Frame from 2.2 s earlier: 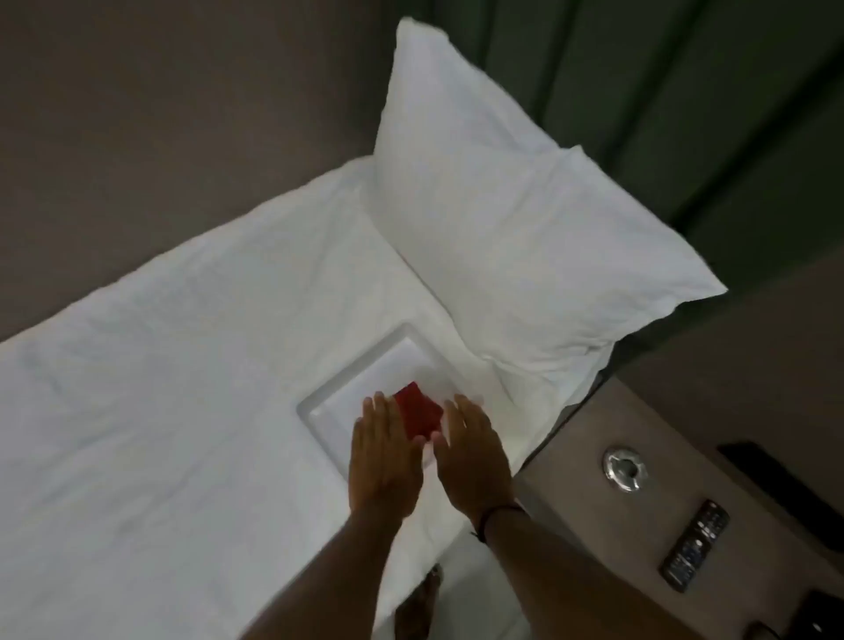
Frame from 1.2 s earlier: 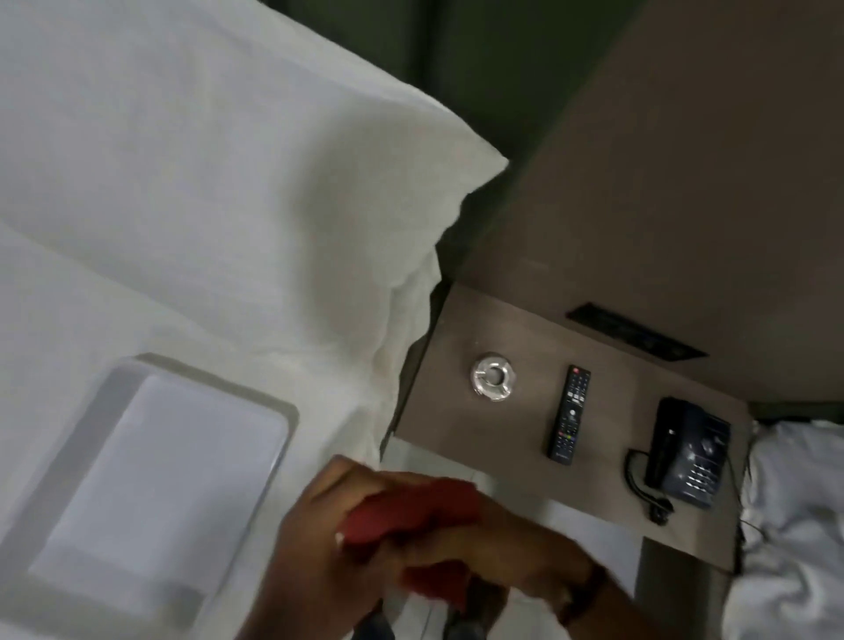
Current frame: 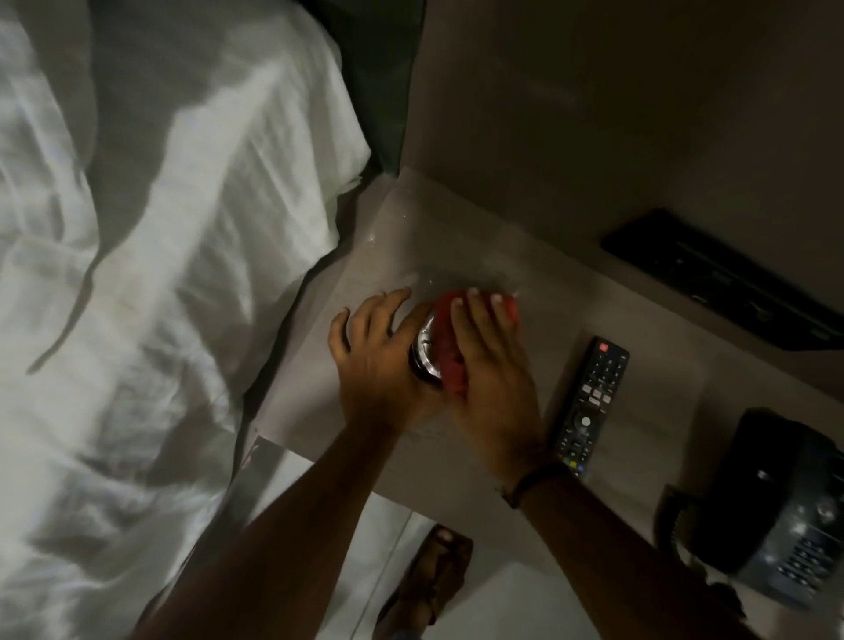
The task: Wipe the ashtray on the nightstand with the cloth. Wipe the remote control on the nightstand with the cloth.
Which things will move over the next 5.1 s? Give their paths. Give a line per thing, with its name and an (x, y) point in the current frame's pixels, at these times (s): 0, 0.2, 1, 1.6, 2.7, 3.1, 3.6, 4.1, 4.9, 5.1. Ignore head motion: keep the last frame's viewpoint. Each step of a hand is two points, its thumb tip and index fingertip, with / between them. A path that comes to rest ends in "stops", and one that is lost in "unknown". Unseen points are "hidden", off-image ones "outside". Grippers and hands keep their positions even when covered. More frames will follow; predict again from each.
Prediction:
red cloth: (468, 337) (460, 366) (471, 351) (488, 412) (731, 571) (700, 439) (599, 417) (614, 361) (590, 484) (626, 448)
left hand: (464, 356)/(420, 300) (458, 346)/(415, 300) (458, 364)/(427, 304) (469, 361)/(424, 302) (549, 464)/(485, 365) (599, 490)/(530, 437) (584, 472)/(540, 441) (588, 470)/(542, 440) (566, 473)/(539, 441) (585, 472)/(540, 439)
right hand: (446, 362)/(463, 299) (450, 401)/(453, 344) (455, 373)/(442, 337) (480, 436)/(481, 380) (742, 575)/(750, 537) (686, 439)/(712, 401) (585, 448)/(591, 396) (614, 371)/(621, 327) (578, 501)/(570, 455) (612, 453)/(608, 409)

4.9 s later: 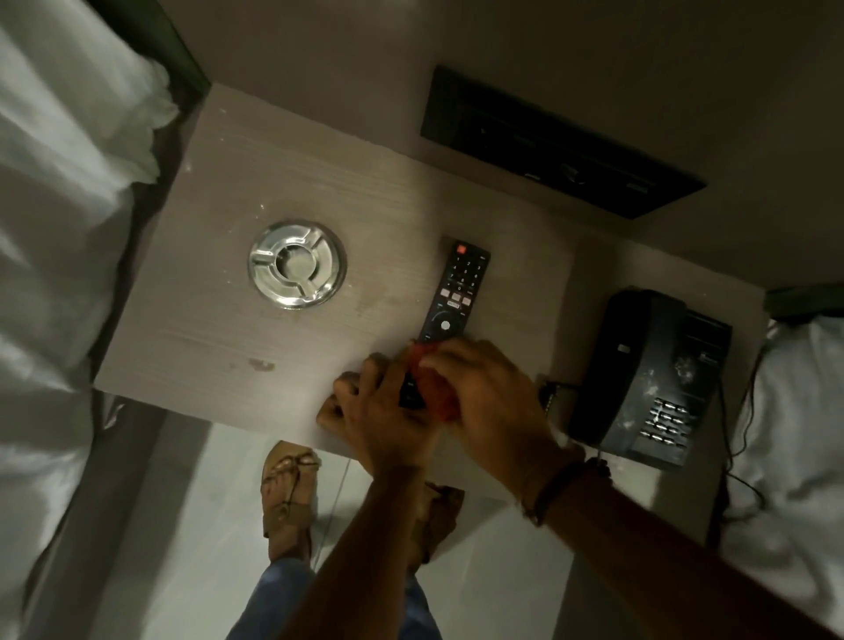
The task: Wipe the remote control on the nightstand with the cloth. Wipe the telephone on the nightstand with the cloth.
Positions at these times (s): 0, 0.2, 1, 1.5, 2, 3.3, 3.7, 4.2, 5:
red cloth: (435, 380) (460, 337) (480, 428) (796, 525) (728, 346) (692, 406) (787, 376) (689, 485) (641, 475)
left hand: (432, 379)/(409, 354) (450, 374)/(411, 352) (447, 378)/(405, 353) (662, 517)/(578, 402) (677, 451)/(585, 385) (664, 441)/(583, 384) (674, 455)/(582, 382) (651, 443)/(584, 383) (620, 424)/(578, 386)
right hand: (429, 400)/(420, 357) (451, 346)/(446, 304) (459, 429)/(447, 394) (830, 534)/(816, 483) (733, 352)/(730, 304) (670, 442)/(687, 381) (782, 389)/(801, 337) (680, 521)/(664, 469) (628, 520)/(630, 457)

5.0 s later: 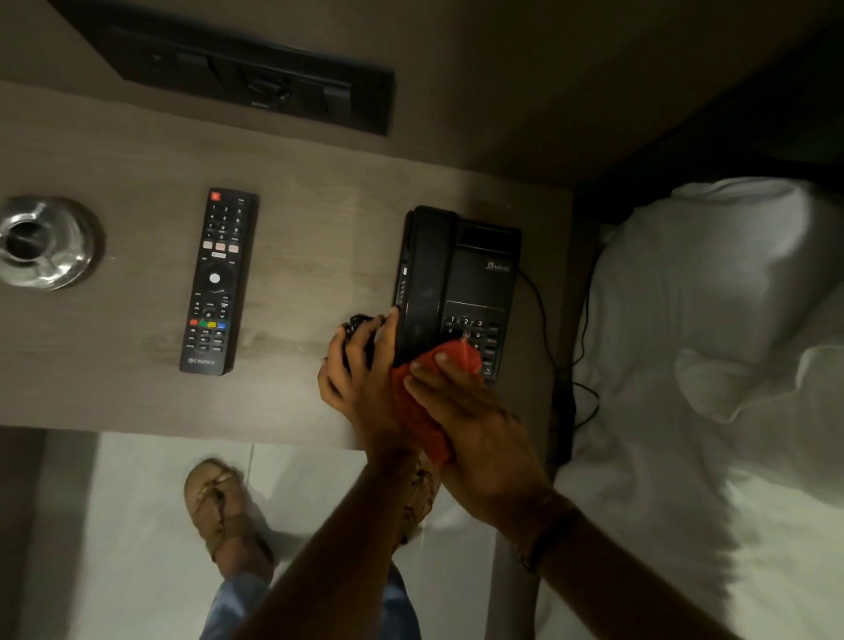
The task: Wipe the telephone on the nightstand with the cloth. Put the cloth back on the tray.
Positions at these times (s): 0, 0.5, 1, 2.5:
red cloth: (431, 393) (503, 246) (491, 439) outside
left hand: (420, 348)/(380, 319) (473, 374)/(384, 317) (453, 387)/(380, 318) outside
right hand: (424, 441)/(415, 378) (500, 282)/(499, 217) (491, 449)/(471, 407) outside

